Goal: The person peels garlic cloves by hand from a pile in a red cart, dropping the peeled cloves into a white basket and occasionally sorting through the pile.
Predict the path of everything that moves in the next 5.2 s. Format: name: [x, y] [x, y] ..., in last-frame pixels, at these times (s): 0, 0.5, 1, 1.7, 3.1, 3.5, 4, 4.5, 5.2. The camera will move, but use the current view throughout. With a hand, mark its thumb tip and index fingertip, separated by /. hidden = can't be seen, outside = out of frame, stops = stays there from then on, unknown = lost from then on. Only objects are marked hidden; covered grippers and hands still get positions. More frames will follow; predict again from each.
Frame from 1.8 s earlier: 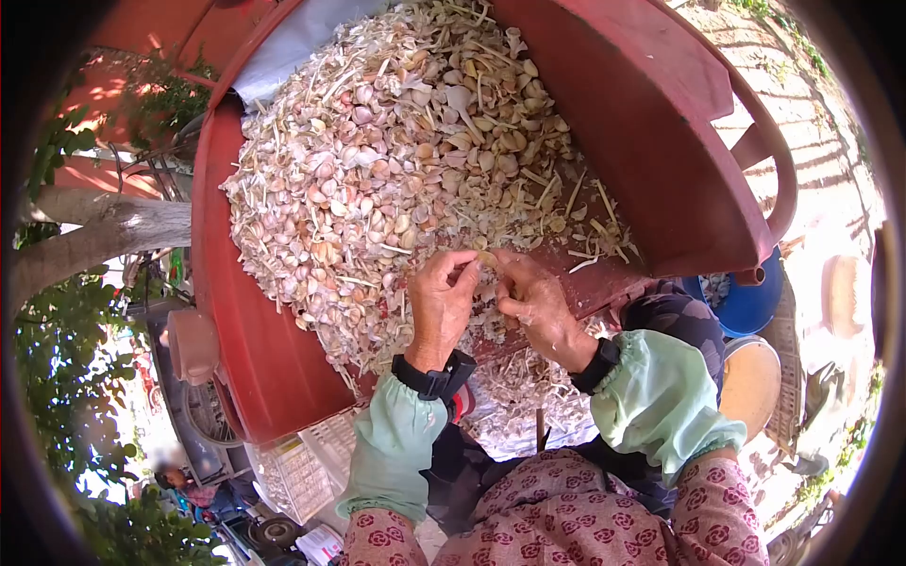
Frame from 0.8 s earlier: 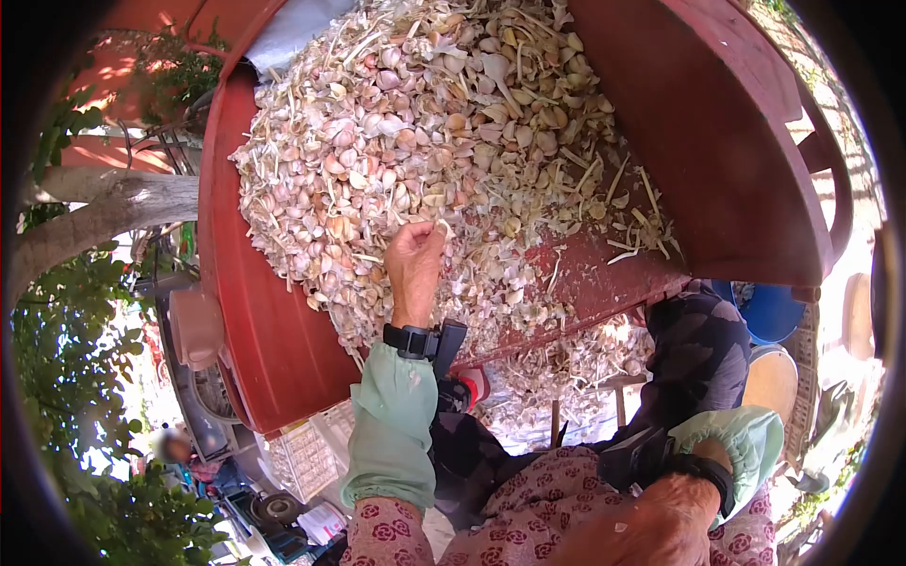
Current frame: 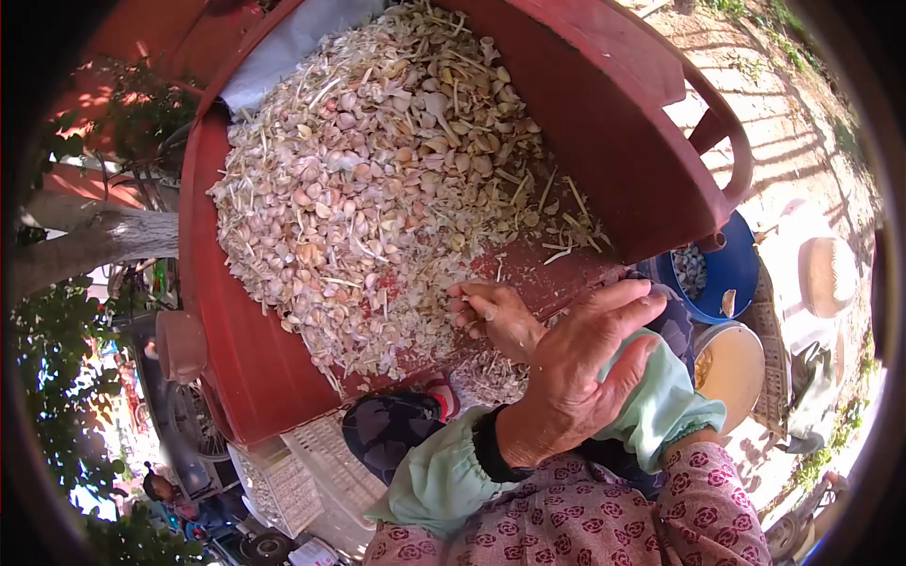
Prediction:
left hand: [640, 339]/[645, 294] [406, 246]/[403, 229] [434, 298]/[419, 276] outside [437, 313]/[427, 309] [440, 308]/[438, 303] [426, 306]/[427, 296] [517, 564]/[545, 542] outside
right hand: [468, 296]/[452, 295] [482, 284]/[459, 280] [470, 291]/[454, 282] [468, 294]/[452, 290] [447, 329]/[443, 313] [458, 328]/[451, 308] [459, 331]/[443, 299] [452, 319]/[444, 300] [453, 328]/[453, 319]

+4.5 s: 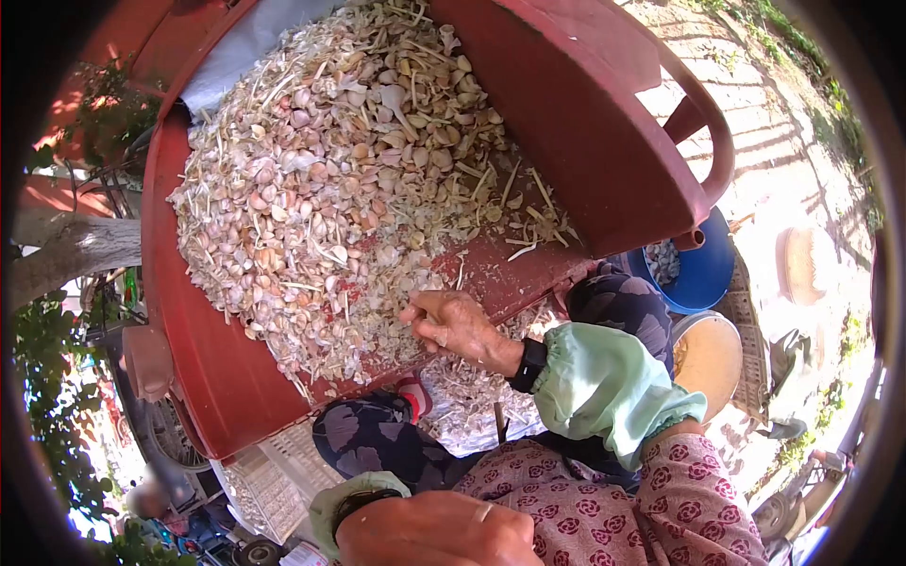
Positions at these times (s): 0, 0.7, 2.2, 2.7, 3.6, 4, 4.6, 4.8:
papery garlic clove: hidden hidden [389, 274] [407, 288] hidden hidden [375, 320] hidden
left hand: outside/[515, 563] outside [381, 282]/[396, 272] [385, 285]/[405, 282] [371, 549]/[334, 531] [377, 540]/[340, 519] [373, 341]/[357, 317] [400, 344]/[391, 323]
right hand: [413, 323]/[404, 302] [413, 332]/[413, 323] [418, 311]/[407, 269] [414, 293]/[404, 276] outside outside [393, 349]/[372, 324] [422, 328]/[394, 321]

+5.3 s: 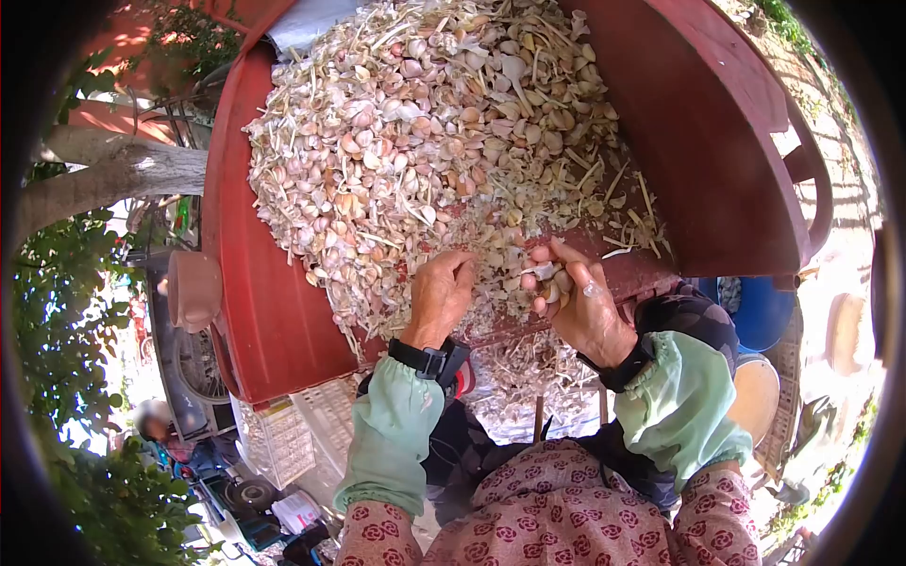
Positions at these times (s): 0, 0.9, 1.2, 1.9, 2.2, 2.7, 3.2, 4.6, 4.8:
handful of garlic cloves: [552, 284] [534, 289] [528, 290] [526, 288] [525, 288] [530, 282] [533, 283] [557, 272] [560, 273]
left hand: [463, 263]/[469, 250] [446, 241]/[447, 230] [443, 246]/[445, 236] [443, 233]/[440, 224] [469, 261]/[473, 245] [457, 227]/[465, 216] [441, 218]/[438, 207] [491, 219]/[485, 209] [493, 232]/[490, 221]
right hand: [569, 251]/[540, 240] [546, 256]/[518, 259] [540, 257]/[516, 259] [543, 255]/[514, 258] [539, 254]/[509, 258] [541, 249]/[514, 253] [542, 251]/[513, 250] [571, 243]/[541, 247] [574, 240]/[546, 242]

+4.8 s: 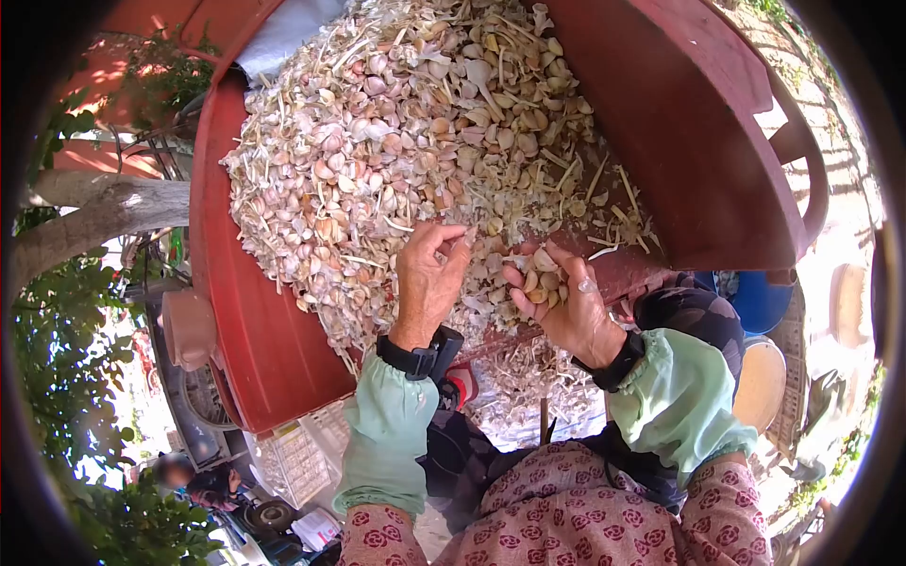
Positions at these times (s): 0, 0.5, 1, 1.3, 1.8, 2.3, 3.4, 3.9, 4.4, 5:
handful of garlic cloves: [544, 282] [563, 257] [556, 263] [557, 264] [554, 260] [560, 259] [555, 268] [540, 276] [261, 509] hidden
small garlic clove: hidden hidden hidden hidden hidden hidden hidden [462, 400] [339, 540] outside
left hand: [471, 246]/[467, 235] [435, 225]/[441, 207] [464, 224]/[465, 215] [468, 229]/[466, 220] [489, 249]/[494, 233] [445, 253]/[446, 238] [501, 233]/[489, 224] [463, 409]/[454, 391] [348, 547]/[333, 537] outside
right hand: [555, 246]/[527, 250] [575, 221]/[548, 221] [570, 227]/[546, 230] [570, 230]/[549, 231] [568, 227]/[542, 228] [572, 225]/[547, 226] [568, 233]/[541, 239] [547, 243]/[520, 247] [250, 498]/[237, 474] outside/[278, 563]

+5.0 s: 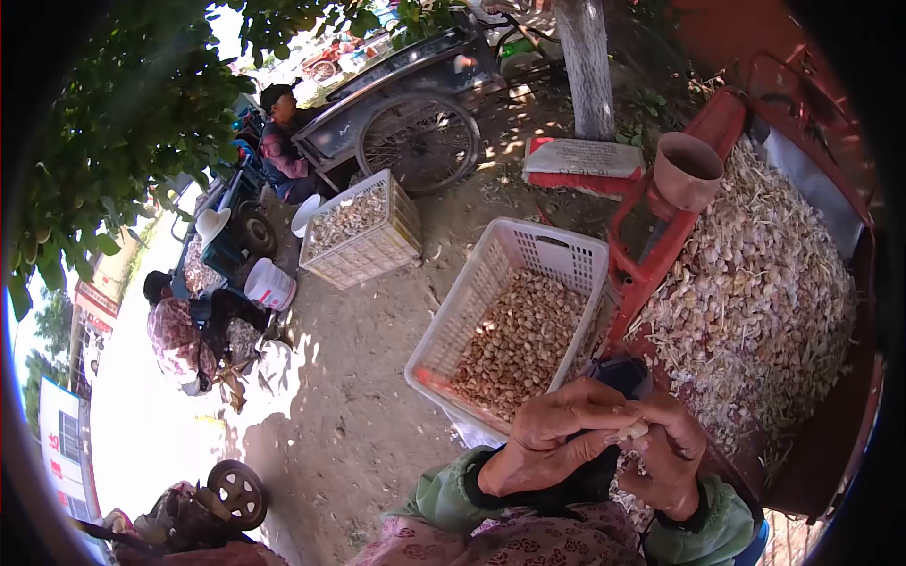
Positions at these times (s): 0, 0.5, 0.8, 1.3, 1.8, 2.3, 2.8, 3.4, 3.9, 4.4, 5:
small garlic clove: [636, 429] [632, 431] [630, 433] [626, 436] [578, 391] [554, 376] [543, 358] hidden hidden hidden hidden
left hand: [616, 441]/[637, 420] outside [547, 560]/[565, 545] [602, 454]/[615, 426] [565, 396]/[573, 378] [548, 372]/[552, 360] [542, 355]/[541, 343] [510, 362]/[506, 344] [679, 398]/[680, 399] [719, 369]/[733, 358] [727, 361]/[741, 356]
right hand: [627, 450]/[628, 407] outside outside [607, 459]/[618, 420] [573, 417]/[573, 383] [555, 409]/[550, 369] [555, 358]/[548, 351] [544, 355]/[537, 335] [707, 426]/[708, 412] [721, 423]/[732, 414] [773, 414]/[763, 402]

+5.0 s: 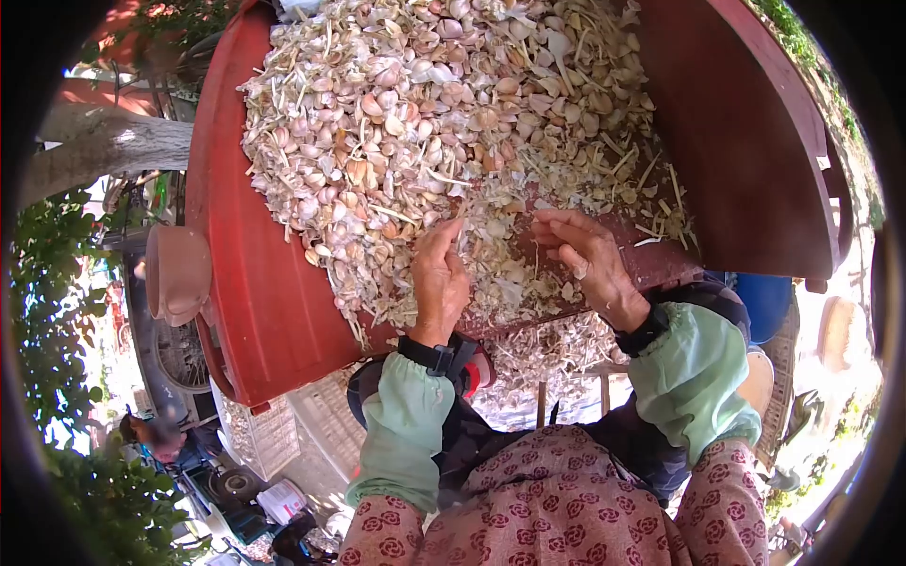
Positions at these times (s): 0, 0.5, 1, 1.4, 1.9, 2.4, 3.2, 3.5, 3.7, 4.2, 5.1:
orange-tinted garlic clove: hidden hidden hidden hidden [560, 215] [592, 287] [599, 337] [602, 357] [584, 300] hidden hidden
left hand: [446, 250]/[455, 220] [478, 250]/[465, 245] [492, 214]/[479, 184] [496, 172]/[487, 163] [563, 225]/[561, 201] [585, 311]/[580, 275] [551, 554]/[561, 542] [599, 379]/[589, 350] [574, 322]/[574, 288] [537, 246]/[552, 234] [484, 179]/[487, 168]
right hand: [560, 245]/[542, 226] [569, 262]/[539, 241] [619, 243]/[567, 233] [645, 230]/[597, 211] [574, 269]/[563, 220] [593, 328]/[591, 284] outside/[738, 552] [589, 374]/[597, 337] [609, 294]/[576, 280] [629, 237]/[602, 232] [615, 231]/[581, 230]

